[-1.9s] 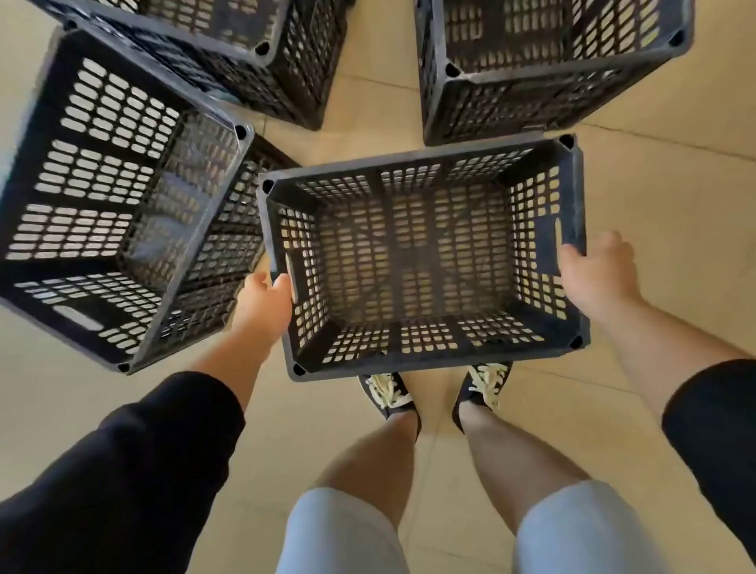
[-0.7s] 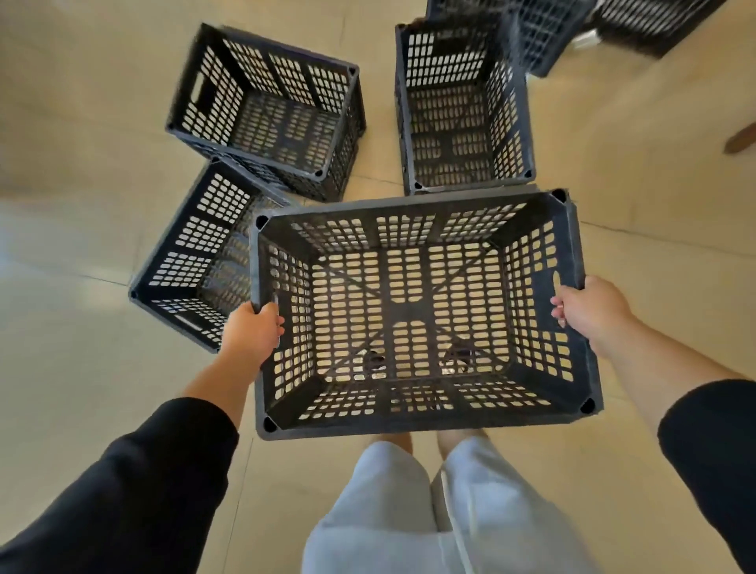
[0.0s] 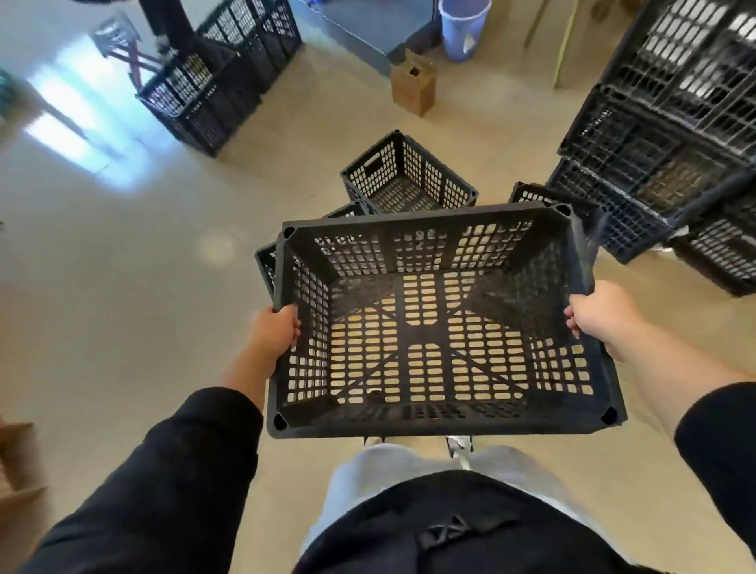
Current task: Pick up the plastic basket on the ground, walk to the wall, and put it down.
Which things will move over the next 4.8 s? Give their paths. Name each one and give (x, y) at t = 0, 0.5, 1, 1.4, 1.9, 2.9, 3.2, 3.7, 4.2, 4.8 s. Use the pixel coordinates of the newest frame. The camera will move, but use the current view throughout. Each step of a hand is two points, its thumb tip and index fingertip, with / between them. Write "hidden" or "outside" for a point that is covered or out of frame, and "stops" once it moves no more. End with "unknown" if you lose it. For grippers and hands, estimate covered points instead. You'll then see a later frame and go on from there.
black plastic basket: (435, 322) (345, 412) outside outside outside outside outside outside outside outside
left hand: (294, 311)/(296, 321) (193, 511)/(207, 517) outside outside outside outside outside outside outside outside
right hand: (577, 306)/(572, 313) (441, 302)/(439, 306) (245, 487)/(248, 485) outside outside outside outside outside outside outside

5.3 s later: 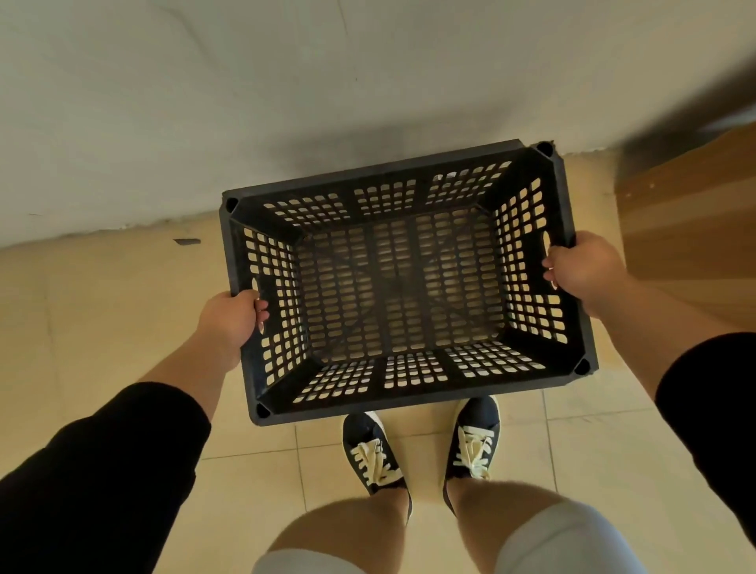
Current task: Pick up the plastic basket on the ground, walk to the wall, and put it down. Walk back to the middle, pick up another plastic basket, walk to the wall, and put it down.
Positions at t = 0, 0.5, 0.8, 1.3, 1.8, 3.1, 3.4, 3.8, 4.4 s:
black plastic basket: (402, 284) (403, 271) (411, 271) (411, 271) (411, 271) hidden hidden hidden hidden
left hand: (250, 292)/(255, 294) (258, 281)/(254, 282) (266, 313)/(243, 291) outside/(262, 434) unknown
right hand: (545, 253)/(550, 250) (547, 240)/(563, 233) (542, 262)/(560, 236) outside unknown

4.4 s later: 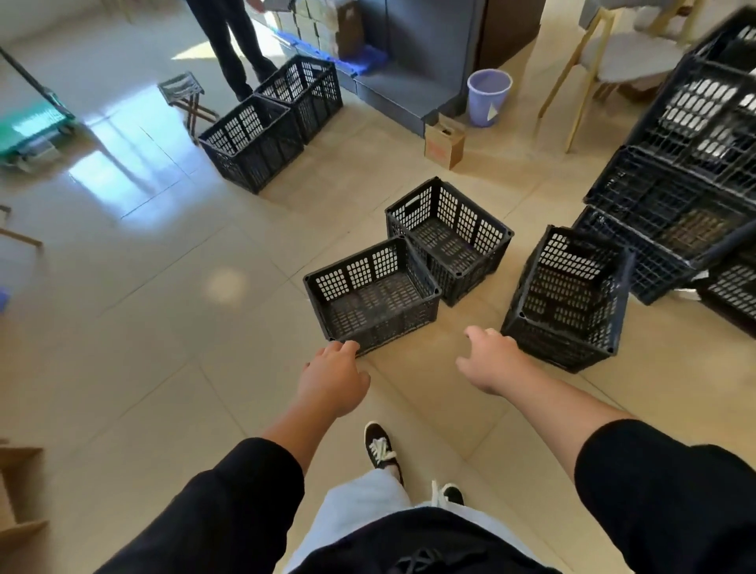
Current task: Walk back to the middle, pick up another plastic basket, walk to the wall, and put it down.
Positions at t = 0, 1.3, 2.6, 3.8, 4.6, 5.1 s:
black plastic basket: (372, 296) (372, 296) (372, 296) (333, 244) (310, 405) outside
left hand: (365, 369)/(357, 343) (328, 255)/(322, 260) (317, 308)/(319, 312) (249, 282)/(258, 289) outside/(356, 566) outside
right hand: (460, 354)/(468, 329) (400, 216)/(405, 213) (420, 264)/(421, 265) (375, 165)/(378, 170) (263, 294)/(261, 292) (201, 535)/(192, 526)

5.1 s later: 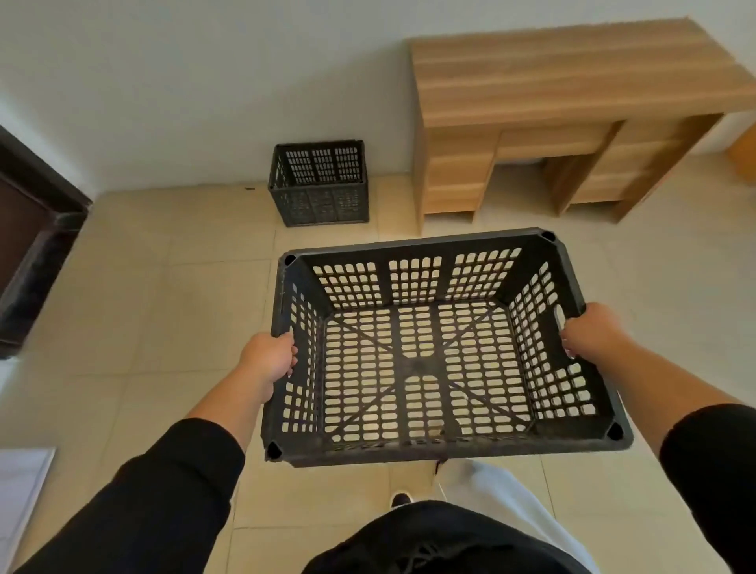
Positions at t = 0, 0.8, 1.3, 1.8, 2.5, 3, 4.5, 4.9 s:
black plastic basket: (431, 352) (310, 195) (281, 129) (289, 90) (286, 87) (304, 111) stops
left hand: (287, 337)/(295, 351) (199, 211)/(207, 222) (192, 135)/(197, 144) (210, 96)/(214, 105) (226, 94)/(229, 102) (250, 118)/(253, 126) stops
right hand: (562, 329)/(572, 325) (392, 163)/(400, 164) (361, 113)/(365, 115) (354, 74)/(363, 82) (343, 80)/(350, 85) (353, 107)/(359, 109) stops

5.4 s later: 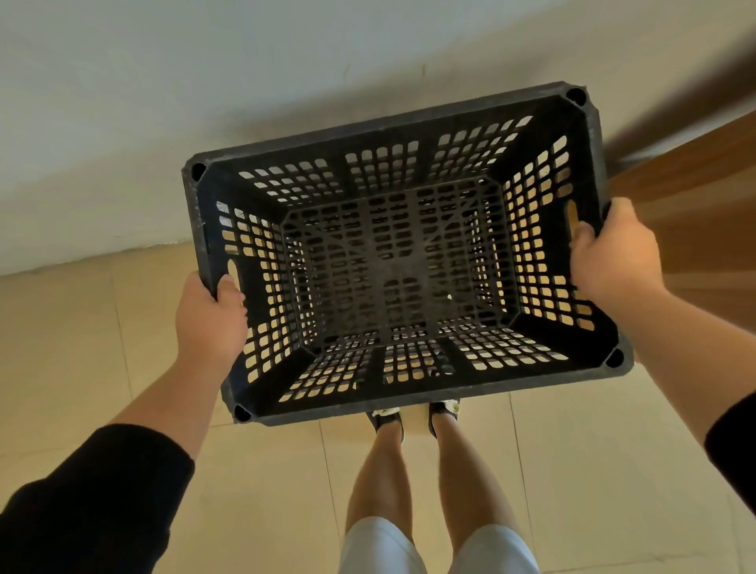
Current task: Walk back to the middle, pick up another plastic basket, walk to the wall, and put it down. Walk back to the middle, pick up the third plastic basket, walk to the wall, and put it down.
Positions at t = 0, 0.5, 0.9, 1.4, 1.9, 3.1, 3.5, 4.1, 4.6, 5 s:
black plastic basket: (404, 258) (407, 268) (402, 274) (409, 262) (410, 267) (440, 254) (440, 254) (440, 254) hidden hidden
left hand: (223, 275)/(227, 277) (230, 284)/(230, 285) (223, 284)/(224, 286) (229, 283)/(229, 284) (232, 282)/(233, 283) outside/(495, 437) unknown
right hand: (585, 223)/(596, 218) (586, 235)/(598, 232) (583, 247)/(593, 244) (587, 221)/(597, 216) (590, 234)/(601, 235) outside unknown

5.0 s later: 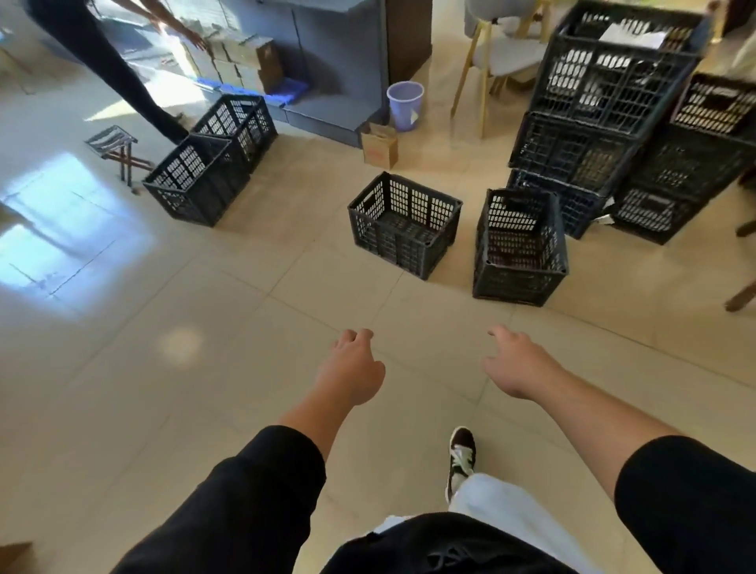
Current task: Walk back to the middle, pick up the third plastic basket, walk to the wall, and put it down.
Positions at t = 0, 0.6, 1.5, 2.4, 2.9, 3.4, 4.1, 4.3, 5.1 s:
black plastic basket: (404, 224) (404, 224) (404, 224) (404, 224) (407, 221) (408, 222) (411, 161) (416, 149) (412, 242)
left hand: (374, 360)/(369, 329) (362, 222)/(356, 208) (356, 125)/(357, 123) (365, 154)/(366, 155) (370, 191)/(367, 191) (371, 186)/(372, 189) (394, 95)/(390, 97) (402, 80)/(398, 84) (476, 148)/(468, 150)
right hand: (487, 356)/(492, 329) (439, 208)/(441, 194) (428, 137)/(438, 142) (430, 175)/(436, 181) (446, 225)/(452, 229) (449, 226)/(452, 231) (449, 173)/(451, 180) (446, 157)/(446, 165) (355, 273)/(352, 288)

